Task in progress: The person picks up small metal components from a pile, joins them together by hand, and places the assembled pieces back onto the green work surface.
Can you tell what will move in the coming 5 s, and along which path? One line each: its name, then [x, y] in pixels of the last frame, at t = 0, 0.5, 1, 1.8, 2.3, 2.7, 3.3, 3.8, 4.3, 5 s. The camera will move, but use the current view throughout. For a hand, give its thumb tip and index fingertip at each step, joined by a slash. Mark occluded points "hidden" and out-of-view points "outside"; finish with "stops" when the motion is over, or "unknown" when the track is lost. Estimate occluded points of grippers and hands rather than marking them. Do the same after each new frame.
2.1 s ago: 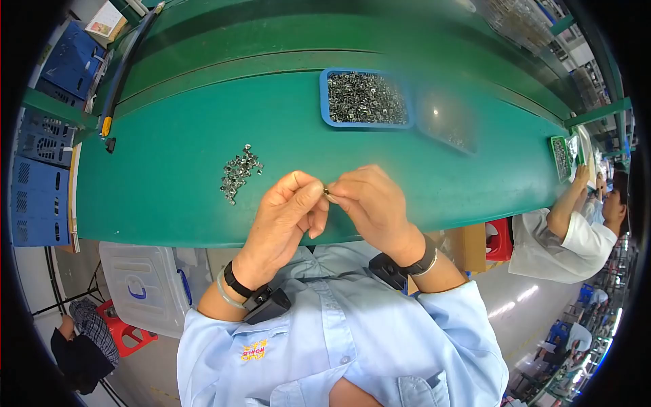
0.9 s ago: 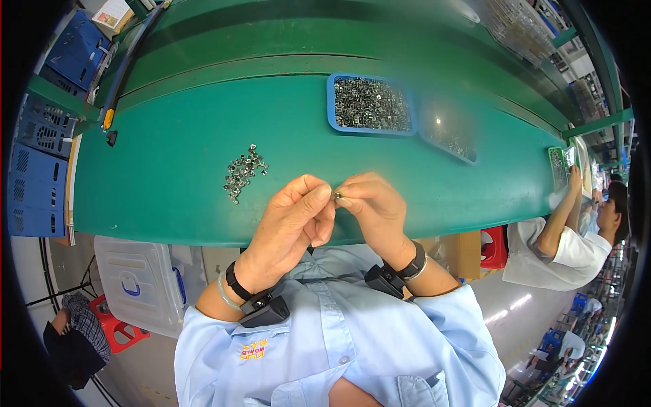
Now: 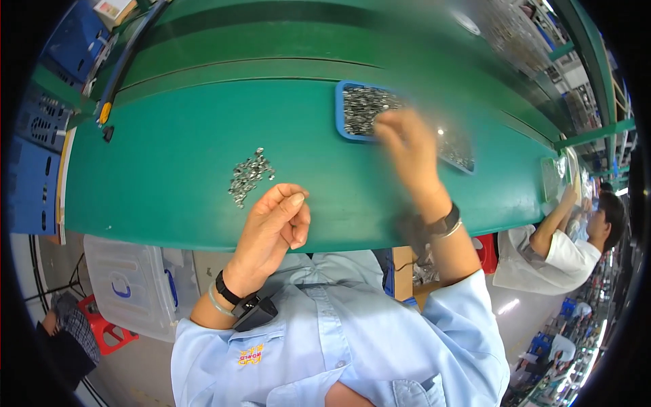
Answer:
small metal component: hidden [267, 153] [307, 177] [330, 177] [336, 184] [332, 185] [348, 170] [338, 163] [336, 164] [322, 191]
small metal component: hidden hidden [302, 179] [331, 178] [337, 184] [333, 185] [324, 182] [316, 180] stops
left hand: [296, 195]/[305, 196] [275, 201]/[284, 198] [290, 182]/[299, 181] [325, 178]/[330, 179] [334, 189]/[333, 183] [328, 195]/[326, 182] [316, 185]/[320, 174] [307, 191]/[306, 176] [319, 198]/[321, 183] [314, 189]/[325, 192]
right hand: [381, 128]/[382, 121] [274, 153]/[268, 144] [309, 184]/[298, 158] [338, 187]/[326, 155] [348, 187]/[341, 152] [345, 184]/[337, 178] [354, 179]/[351, 169] [364, 170]/[361, 160] [341, 170]/[339, 158] [326, 202]/[329, 187]

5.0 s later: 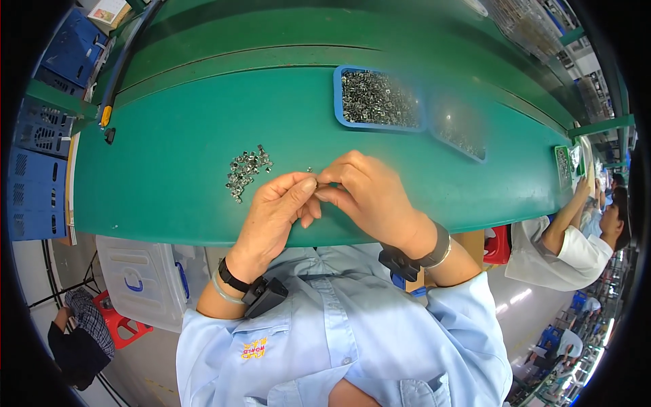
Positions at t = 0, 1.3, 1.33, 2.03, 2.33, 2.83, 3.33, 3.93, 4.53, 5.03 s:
small metal component: [318, 184] [313, 191] [315, 191] [326, 191] [326, 192] [327, 195] [330, 193] [335, 204] stops
left hand: [310, 182]/[324, 184] [306, 186]/[322, 186] [306, 186]/[322, 185] [315, 185]/[327, 189] [315, 185]/[324, 191] [317, 188]/[323, 193] [319, 187]/[324, 196] [321, 194]/[326, 203] [318, 187]/[326, 204] [326, 193]/[329, 205]
right hand: [324, 195]/[326, 180] [326, 196]/[324, 186] [327, 196]/[324, 186] [335, 195]/[336, 187] [334, 198]/[336, 188] [331, 200]/[334, 191] [338, 198]/[340, 192] [337, 206]/[342, 200] stops

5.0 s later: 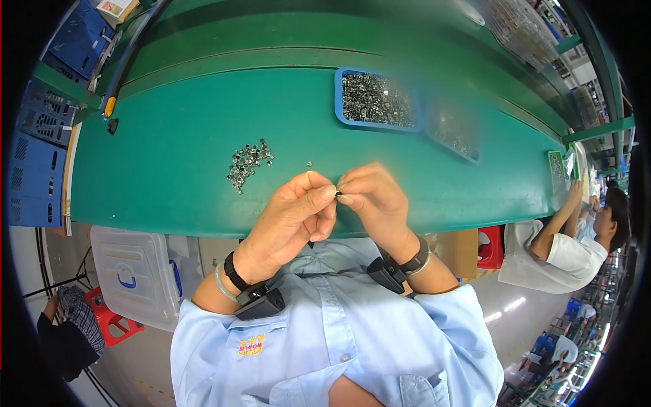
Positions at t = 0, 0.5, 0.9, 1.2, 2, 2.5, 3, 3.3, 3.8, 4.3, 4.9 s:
small metal component: [309, 164] [309, 164] [309, 164] [309, 164] [309, 164] [311, 185] [325, 190] [327, 191] [329, 191] [335, 191] [335, 192]
left hand: [326, 182]/[328, 195] [328, 184]/[329, 195] [329, 184]/[330, 191] [327, 183]/[327, 191] [265, 170]/[277, 163] [298, 181]/[308, 183] unknown
right hand: [337, 197]/[343, 190] [337, 196]/[344, 188] [336, 196]/[341, 188] [335, 196]/[339, 189] [347, 149]/[350, 137] [321, 190]/[319, 178] [332, 197]/[335, 185] unknown

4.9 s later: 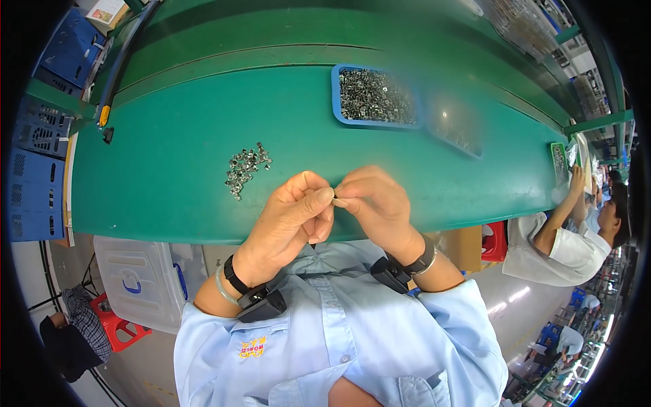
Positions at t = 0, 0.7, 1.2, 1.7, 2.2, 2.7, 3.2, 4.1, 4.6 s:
small metal component: [335, 196] [376, 121] hidden hidden hidden hidden hidden hidden hidden
small metal component: hidden hidden hidden [270, 146] [289, 163] [314, 180] [318, 185] [326, 184] [325, 193]
left hand: [321, 187]/[326, 195] [310, 185]/[317, 187] [279, 193]/[290, 190] [281, 192]/[293, 186] [278, 180]/[288, 176] [300, 177]/[314, 180] [306, 179]/[314, 184] [309, 175]/[318, 185] [309, 185]/[319, 192]
right hand: [335, 203]/[340, 196] [381, 128]/[385, 121] [303, 131]/[292, 122] [297, 144]/[296, 137] [300, 166]/[297, 157] [319, 187]/[319, 175] [324, 188]/[325, 178] [330, 188]/[333, 179] [327, 198]/[333, 191]

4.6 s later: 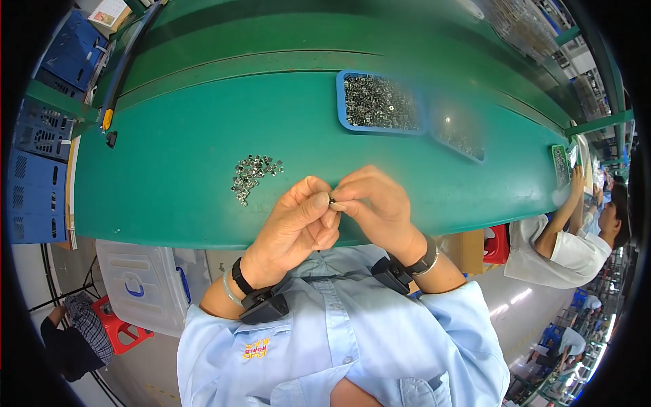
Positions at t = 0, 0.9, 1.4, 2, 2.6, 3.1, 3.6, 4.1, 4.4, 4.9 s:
small metal component: [332, 200] [331, 135] hidden hidden hidden hidden hidden hidden hidden hidden
small metal component: hidden hidden [288, 174] [322, 191] [323, 194] [320, 199] [325, 195] [326, 202] [327, 203] [356, 158]
left hand: [316, 192]/[326, 199] [281, 210]/[290, 213] [276, 201]/[286, 201] [311, 188]/[321, 188] [313, 189]/[321, 195] [314, 193]/[317, 198] [312, 190]/[318, 197] [312, 192]/[322, 200] [314, 193]/[320, 200] [299, 191]/[310, 201]
right hand: [333, 205]/[339, 198] [341, 144]/[341, 131] [294, 180]/[291, 168] [329, 201]/[306, 169] [333, 199]/[334, 190] [325, 207]/[329, 200] [330, 205]/[332, 196] [331, 207]/[333, 202] [332, 209]/[332, 201] [360, 165]/[365, 158]

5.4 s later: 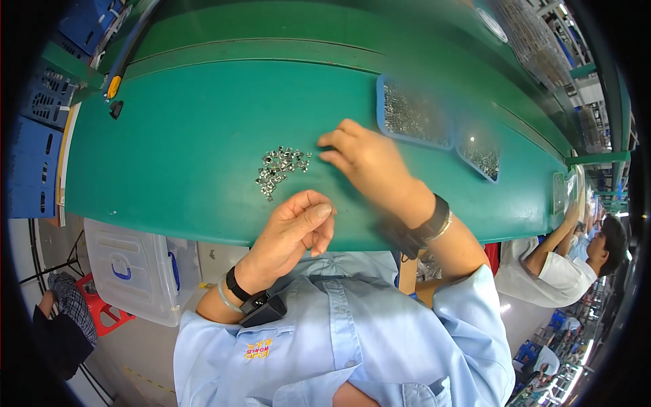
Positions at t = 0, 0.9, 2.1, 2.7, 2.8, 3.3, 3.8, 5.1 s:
small metal component: hidden [334, 163] [362, 183] [363, 191] [364, 192] [368, 195] [372, 207] [375, 197]
left hand: [322, 206]/[331, 211] [318, 188]/[326, 192] [353, 180]/[360, 184] [354, 182]/[355, 191] [356, 182]/[356, 191] [357, 187]/[362, 194] [360, 195]/[365, 204] [363, 189]/[369, 196]
right hand: [329, 156]/[329, 146] [341, 172]/[341, 159] [369, 188]/[372, 178] [364, 198]/[371, 189] [364, 199]/[372, 190] [370, 200]/[377, 191] [371, 211]/[379, 203] [376, 204]/[384, 195]

